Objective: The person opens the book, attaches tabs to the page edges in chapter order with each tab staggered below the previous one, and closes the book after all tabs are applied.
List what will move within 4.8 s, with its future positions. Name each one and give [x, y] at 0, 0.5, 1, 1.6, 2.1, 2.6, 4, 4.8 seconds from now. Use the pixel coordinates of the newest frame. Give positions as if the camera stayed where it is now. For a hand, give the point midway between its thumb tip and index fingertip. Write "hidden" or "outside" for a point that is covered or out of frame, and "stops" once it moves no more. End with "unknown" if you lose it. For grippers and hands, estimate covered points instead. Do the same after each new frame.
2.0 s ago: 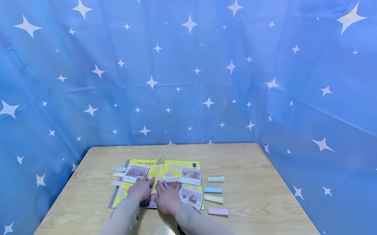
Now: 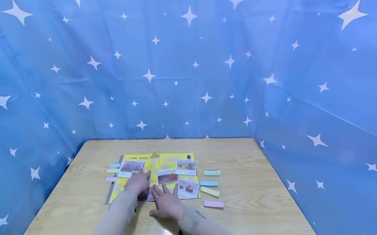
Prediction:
green sticky tab pad: [212, 174] [212, 174] [212, 174] [212, 174] [212, 174] [209, 174] [184, 177] [185, 176]
green tab with handwriting: [212, 172] [212, 172] [212, 172] [212, 172] [212, 174] [209, 173] [184, 176] [185, 175]
left hand: [153, 177] [154, 177] [154, 175] [157, 177] [156, 178] [160, 176] [185, 178] [184, 177]
right hand: [154, 203] [155, 200] [191, 176] [218, 175] [220, 175] [218, 175] [193, 177] [192, 175]

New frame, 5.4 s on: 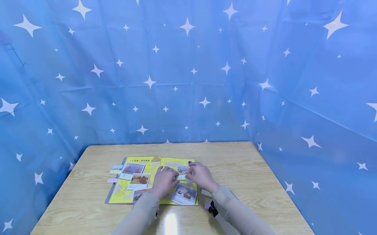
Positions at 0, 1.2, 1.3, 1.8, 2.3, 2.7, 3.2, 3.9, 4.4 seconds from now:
green sticky tab pad: [183, 178] [183, 177] [183, 177] [183, 177] [183, 177] [183, 177] [182, 176] [179, 175] [191, 180]
green tab with handwriting: [183, 177] [183, 176] [183, 176] [183, 176] [183, 175] [182, 174] [182, 174] [186, 171] [195, 165]
left hand: [184, 179] [183, 177] [183, 178] [182, 177] [182, 176] [182, 175] [182, 176] [178, 176] [190, 184]
right hand: [191, 177] [191, 175] [191, 175] [190, 176] [191, 175] [191, 175] [191, 175] [197, 171] [206, 165]

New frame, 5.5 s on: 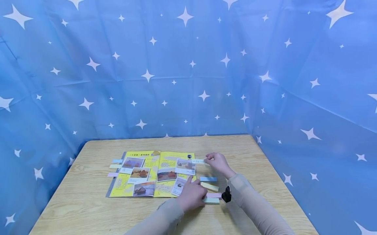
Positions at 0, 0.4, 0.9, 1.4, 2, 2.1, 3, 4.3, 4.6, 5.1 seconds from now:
green tab with handwriting: [199, 161] [200, 164] [200, 172] [198, 180] [199, 181] stops
left hand: [209, 204] [210, 198] [198, 189] [194, 185] [198, 188] stops
right hand: [210, 162] [213, 165] [212, 173] [210, 180] [211, 182] [211, 183] [209, 182] [199, 206] stops

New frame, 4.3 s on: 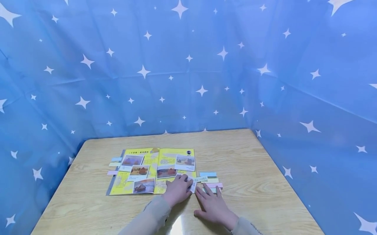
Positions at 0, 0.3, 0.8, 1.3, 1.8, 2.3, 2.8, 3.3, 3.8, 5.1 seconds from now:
book with purple cover and yellow pages: [154, 172] [154, 172] [154, 172] [154, 172] [154, 172] [154, 172] [154, 172] [154, 172] [154, 172] [155, 164]
left hand: [197, 187] [198, 186] [199, 186] [196, 187] [184, 185] [158, 189] [149, 193] [154, 186] [131, 183] [131, 174]
right hand: [199, 202] [199, 201] [198, 202] [198, 201] [190, 200] [166, 197] [164, 193] unknown

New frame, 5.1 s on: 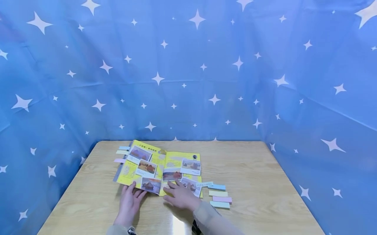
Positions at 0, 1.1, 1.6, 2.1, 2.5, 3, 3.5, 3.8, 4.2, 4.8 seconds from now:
book with purple cover and yellow pages: [161, 170] [159, 170] [160, 168] [161, 168] [164, 168] [174, 169] [178, 170] stops
left hand: [136, 179] [134, 177] [138, 175] [147, 174] [154, 174] [168, 174] [179, 178] [187, 180] [192, 185] [189, 192]
right hand: [167, 194] [180, 200] [180, 199] [181, 200] [181, 200] [181, 200] [182, 201] [185, 201] [192, 198] [192, 201]

